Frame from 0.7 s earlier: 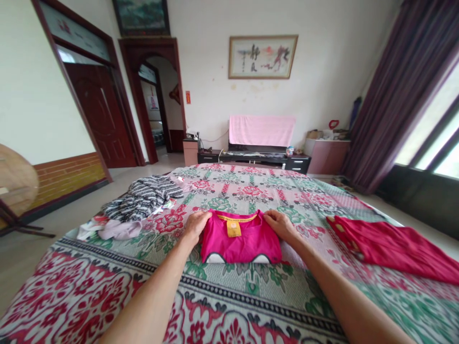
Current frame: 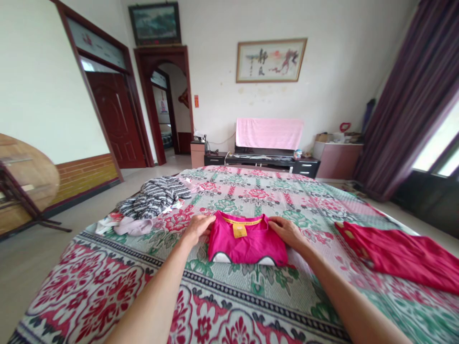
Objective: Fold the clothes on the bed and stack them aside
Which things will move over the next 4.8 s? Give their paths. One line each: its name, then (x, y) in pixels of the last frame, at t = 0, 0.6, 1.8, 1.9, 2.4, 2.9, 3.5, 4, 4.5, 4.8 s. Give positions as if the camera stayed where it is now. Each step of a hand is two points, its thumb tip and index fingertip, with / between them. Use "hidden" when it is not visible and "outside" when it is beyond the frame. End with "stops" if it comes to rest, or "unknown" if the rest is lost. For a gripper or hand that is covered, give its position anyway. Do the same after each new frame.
left hand: (218, 219)/(216, 223) (218, 226)/(212, 227) (217, 223)/(217, 216) (217, 223)/(214, 214) (216, 223)/(215, 212) (211, 225)/(213, 215) (225, 227)/(223, 214) (220, 237)/(211, 245) (221, 240)/(210, 245) (222, 242)/(209, 249)
right hand: (270, 221)/(266, 222) (269, 218)/(268, 223) (225, 224)/(224, 225) (225, 224)/(224, 226) (221, 222)/(222, 227) (224, 223)/(225, 228) (253, 208)/(247, 207) (268, 231)/(282, 242) (271, 240)/(283, 246) (272, 242)/(285, 249)

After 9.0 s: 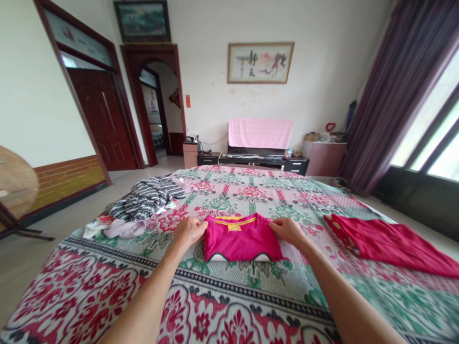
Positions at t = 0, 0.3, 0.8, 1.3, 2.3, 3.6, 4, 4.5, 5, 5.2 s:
magenta shirt with yellow collar: (240, 240) (240, 240) (239, 237) (242, 237) outside (403, 236) stops
black and white striped sweater: (146, 197) (146, 197) (146, 197) (146, 197) (146, 197) (146, 197) (146, 197) (151, 193) (192, 188) (217, 219)
left hand: (206, 222)/(201, 231) (211, 236)/(203, 242) (210, 231)/(205, 236) (213, 230)/(204, 233) (315, 215)/(310, 218) (204, 223)/(205, 227) (195, 224)/(197, 226) (145, 208)/(141, 207) (201, 188)/(198, 193) (233, 207)/(229, 211)
right hand: (272, 224)/(273, 230) (268, 232)/(279, 242) (266, 231)/(277, 238) (267, 229)/(275, 234) (376, 223)/(384, 229) (259, 223)/(254, 226) (252, 221)/(249, 223) (251, 222)/(248, 225) (262, 215)/(257, 214) (267, 214)/(264, 211)

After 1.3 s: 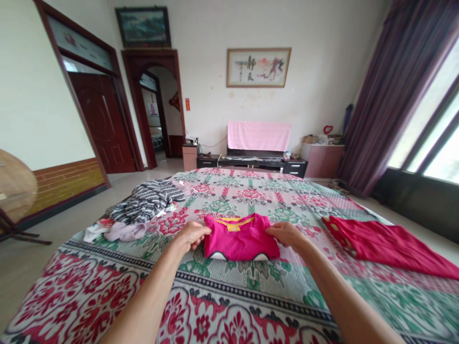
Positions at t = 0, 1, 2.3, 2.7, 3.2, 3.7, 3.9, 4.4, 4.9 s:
magenta shirt with yellow collar: (240, 239) outside (390, 236) stops
black and white striped sweater: (146, 200) (146, 200) (146, 200) (146, 200) (150, 196) (191, 191) (216, 222) stops
left hand: (212, 232)/(203, 236) (312, 216)/(307, 219) (203, 225)/(204, 230) (194, 227)/(197, 228) (145, 211)/(141, 210) (200, 191)/(197, 195) (231, 210)/(228, 213) (190, 221)/(185, 217) (188, 223)/(186, 224)
right hand: (265, 231)/(273, 236) (371, 223)/(378, 230) (257, 224)/(252, 228) (251, 223)/(247, 225) (250, 224)/(247, 227) (260, 217)/(255, 216) (265, 216)/(262, 213) (233, 225)/(226, 218) (237, 236)/(229, 220)

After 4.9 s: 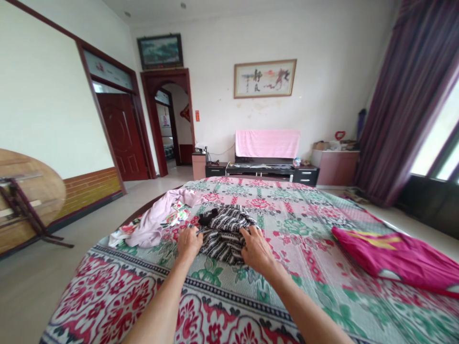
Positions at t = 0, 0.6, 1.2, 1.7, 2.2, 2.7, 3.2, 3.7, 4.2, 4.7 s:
black and white striped sweater: (225, 232) (242, 233) (239, 234) (245, 232) (243, 232) (240, 231) (244, 232) (241, 233) stops
left hand: (200, 232)/(198, 232) (200, 232)/(197, 232) (200, 232)/(197, 231) (200, 230)/(197, 231) (183, 223)/(181, 224) (209, 226)/(208, 218) (218, 229)/(220, 228) (183, 224)/(182, 220) (191, 221)/(186, 216) (194, 225)/(191, 219)
right hand: (247, 247)/(239, 230) (280, 233)/(285, 245) (254, 230)/(253, 227) (275, 217)/(274, 215) unknown

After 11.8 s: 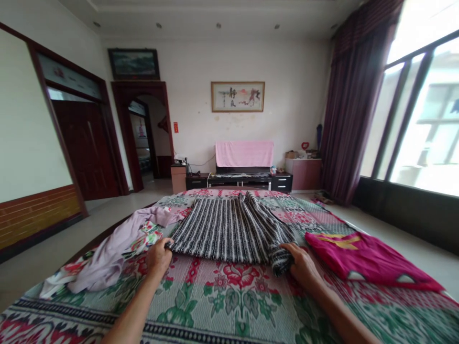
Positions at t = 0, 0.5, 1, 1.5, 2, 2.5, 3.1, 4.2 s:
black and white striped sweater: (229, 229) (224, 238) (224, 245) stops
left hand: (164, 249)/(172, 241) (146, 247)/(147, 240) (150, 239)/(153, 233) (182, 249)/(176, 244) (182, 249)/(177, 245) (183, 250)/(178, 245) (170, 240)/(171, 235) (181, 223)/(177, 223)
right hand: (295, 266)/(278, 247) (287, 275)/(275, 276) (288, 248)/(284, 241) (284, 239)/(283, 237) (283, 233)/(280, 231) (274, 229)/(275, 229) (256, 249)/(254, 247) (257, 250)/(254, 247)

